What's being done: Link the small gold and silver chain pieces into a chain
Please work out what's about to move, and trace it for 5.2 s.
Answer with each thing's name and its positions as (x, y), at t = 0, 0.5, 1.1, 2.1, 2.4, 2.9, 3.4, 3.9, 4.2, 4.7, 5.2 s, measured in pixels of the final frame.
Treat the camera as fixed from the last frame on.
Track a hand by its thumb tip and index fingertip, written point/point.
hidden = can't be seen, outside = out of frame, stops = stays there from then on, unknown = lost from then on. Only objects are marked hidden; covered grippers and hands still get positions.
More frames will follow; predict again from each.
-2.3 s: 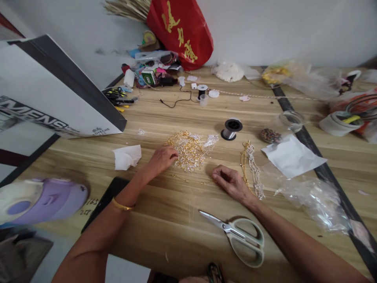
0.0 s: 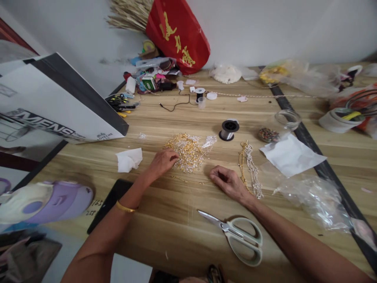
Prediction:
tiny silver bead: hidden hidden (198, 165) (210, 171) (210, 171) (209, 173) (209, 173) hidden hidden hidden hidden
left hand: (178, 159)/(179, 160) (180, 158)/(180, 161) (198, 166)/(197, 169) (210, 171)/(208, 175) (209, 173)/(209, 176) (207, 173)/(206, 178) (207, 174)/(205, 178) (193, 167)/(194, 165) (192, 162)/(191, 164) (187, 157)/(189, 159) (187, 155)/(188, 156)

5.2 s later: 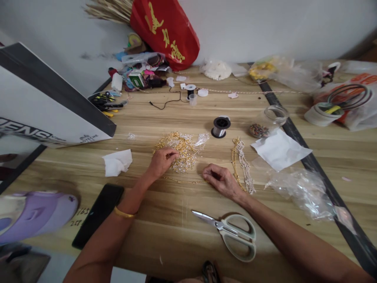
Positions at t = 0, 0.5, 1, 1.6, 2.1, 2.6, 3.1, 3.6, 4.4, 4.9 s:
tiny chain bead: (178, 154) (177, 151) (187, 164) (195, 168) (196, 172) (197, 174) (196, 175) (195, 175) (195, 173) (198, 171)
left hand: (179, 155)/(180, 156) (178, 153)/(178, 153) (188, 166)/(189, 162) (195, 169)/(196, 166) (197, 173)/(198, 172) (197, 176)/(198, 176) (194, 177)/(197, 178) (192, 176)/(196, 177) (194, 175)/(196, 175) (200, 174)/(199, 171)

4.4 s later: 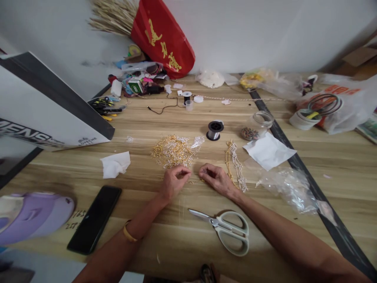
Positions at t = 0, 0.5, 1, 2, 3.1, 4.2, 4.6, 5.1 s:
tiny chain bead: (191, 172) (194, 171) (197, 171) (198, 171) (198, 172) stops
left hand: (190, 174)/(192, 175) (196, 173)/(195, 171) (200, 173)/(197, 170) (197, 171)/(196, 169) (199, 173)/(197, 171) (198, 175)/(197, 174) stops

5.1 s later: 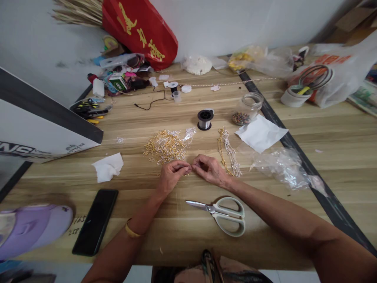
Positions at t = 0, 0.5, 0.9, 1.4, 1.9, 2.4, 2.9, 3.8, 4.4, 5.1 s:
right hand: (193, 167)/(195, 168) (193, 168)/(194, 170) (195, 163)/(193, 168) (192, 169)/(192, 169) (194, 167)/(193, 168) (194, 164)/(194, 166) (199, 165)/(193, 166) (198, 162)/(195, 164) (214, 153)/(208, 146) (191, 169)/(188, 169)

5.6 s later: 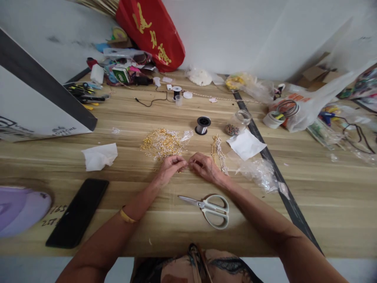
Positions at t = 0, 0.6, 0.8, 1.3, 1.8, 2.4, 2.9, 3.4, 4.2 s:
thin clear thread with small gold beads: (187, 168) (187, 168) (188, 168) (188, 168) (190, 169) (190, 169) (188, 169) (180, 172) (184, 171)
left hand: (189, 162)/(186, 164) (190, 163)/(186, 164) (190, 163)/(187, 164) (192, 164)/(189, 165) (192, 168)/(189, 165) (190, 168)/(191, 167) (189, 161)/(189, 163) (137, 130)/(148, 134) (153, 169)/(157, 170)
right hand: (192, 164)/(190, 166) (192, 165)/(192, 167) (191, 163)/(190, 165) (191, 163)/(190, 164) (193, 159)/(194, 162) (193, 159)/(194, 161) (190, 164)/(191, 166) (191, 166)/(192, 168) (196, 162)/(197, 164)

